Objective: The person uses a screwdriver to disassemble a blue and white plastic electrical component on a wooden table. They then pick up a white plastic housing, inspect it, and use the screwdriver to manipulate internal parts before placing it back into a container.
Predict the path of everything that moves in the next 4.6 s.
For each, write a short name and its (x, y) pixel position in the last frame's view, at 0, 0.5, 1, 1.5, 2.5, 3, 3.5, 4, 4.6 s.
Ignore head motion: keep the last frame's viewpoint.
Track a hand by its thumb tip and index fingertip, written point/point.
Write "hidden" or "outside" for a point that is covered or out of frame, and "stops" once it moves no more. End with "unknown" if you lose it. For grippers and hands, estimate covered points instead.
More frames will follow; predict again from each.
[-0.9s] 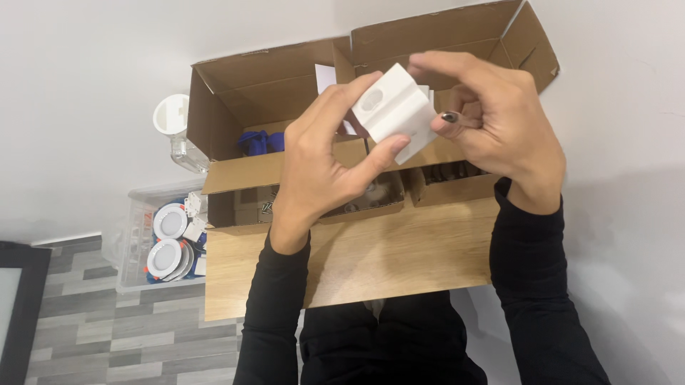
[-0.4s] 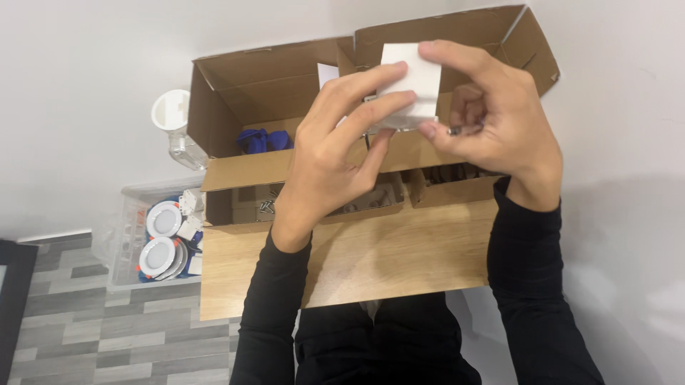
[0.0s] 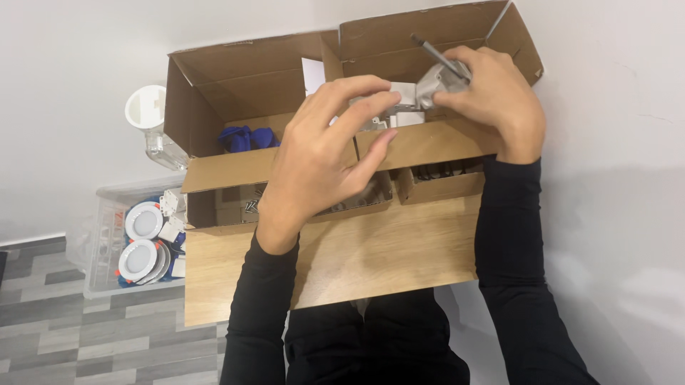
white plastic housing: (441, 84) (443, 102) (436, 110) stops
orange-handled screwdriver: (460, 73) (471, 86) (435, 182) (401, 273) (440, 242) (431, 246) (437, 248) stops
blue and white electrical socket: hidden hidden hidden hidden (183, 264) (131, 288) (257, 304) (335, 291) (338, 291)
left hand: (389, 125)/(395, 98) (389, 131)/(393, 111) (311, 162)/(301, 140) (148, 266)/(133, 261) (215, 251)/(195, 257) (143, 284)/(110, 278) (280, 321)/(250, 291) (353, 315)/(348, 279) (354, 293)/(350, 280)
right hand: (436, 96)/(442, 63) (436, 65)/(465, 105) (437, 144)/(409, 124) (398, 269)/(373, 266) (424, 233)/(419, 230) (414, 238)/(412, 233) (364, 289)/(359, 273) (351, 304)/(348, 265) (350, 303)/(350, 267)

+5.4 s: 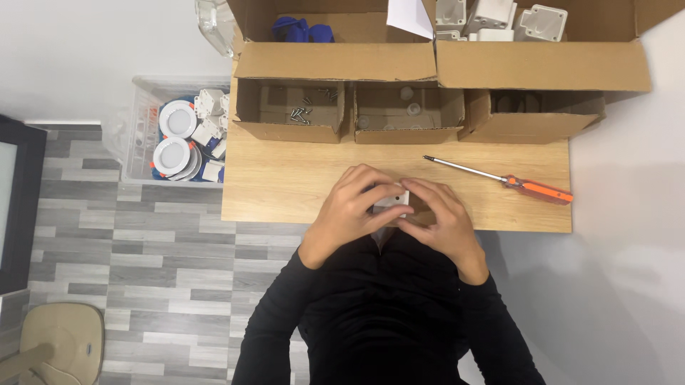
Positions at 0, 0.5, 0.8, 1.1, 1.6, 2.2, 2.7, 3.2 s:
left hand: (408, 207)/(405, 192) (402, 205)/(412, 198) (400, 207)/(416, 204) (406, 206)/(412, 195) (402, 203)/(413, 200) (415, 211)/(415, 191) (404, 204)/(411, 195) (368, 183)/(361, 166)

